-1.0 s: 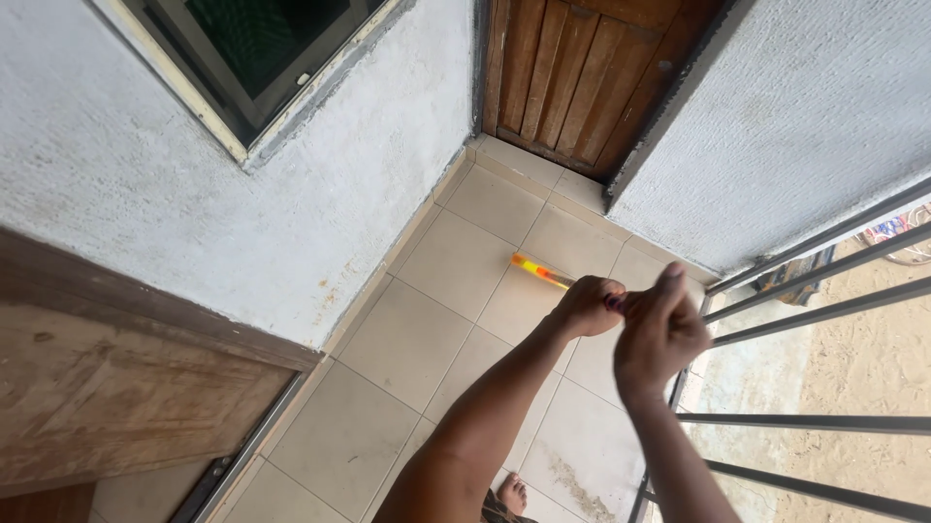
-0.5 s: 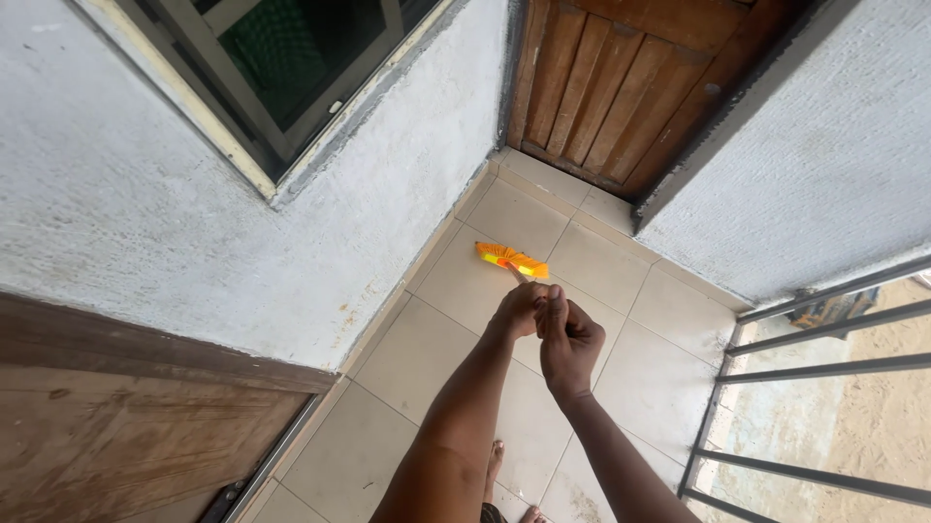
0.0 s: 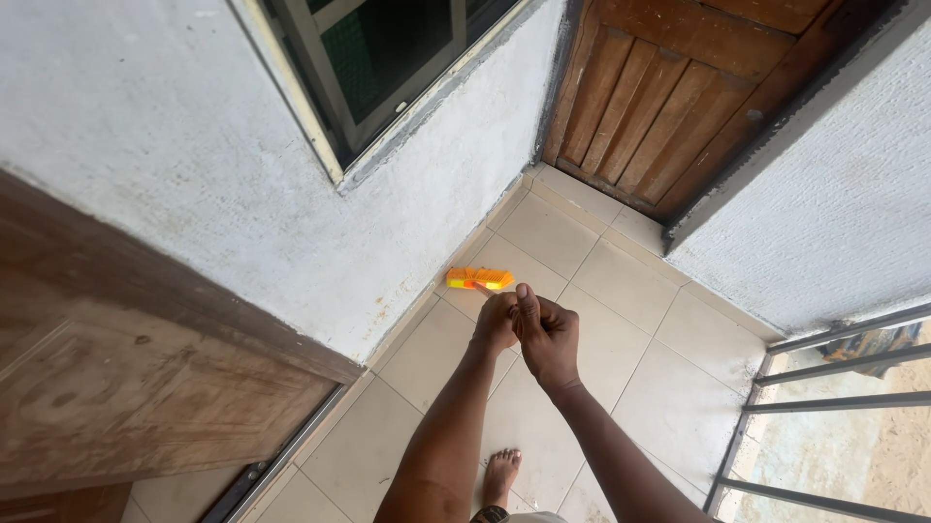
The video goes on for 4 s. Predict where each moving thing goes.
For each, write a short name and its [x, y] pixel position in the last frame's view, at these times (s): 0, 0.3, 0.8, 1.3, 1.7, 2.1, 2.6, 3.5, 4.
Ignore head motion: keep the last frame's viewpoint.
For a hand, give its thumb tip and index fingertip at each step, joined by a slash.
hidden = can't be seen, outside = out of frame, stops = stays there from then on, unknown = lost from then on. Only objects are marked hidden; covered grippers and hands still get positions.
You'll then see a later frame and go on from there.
orange and yellow broom: [482, 283] [453, 357] outside [457, 489] [426, 468] outside outside outside outside
left hand: [529, 310]/[519, 317] [532, 345]/[519, 366] [555, 490]/[550, 494] [544, 469]/[526, 480] [513, 477]/[502, 479] outside outside outside outside
right hand: [524, 289]/[514, 323] [538, 337]/[537, 389] [631, 494]/outside outside outside outside outside outside outside

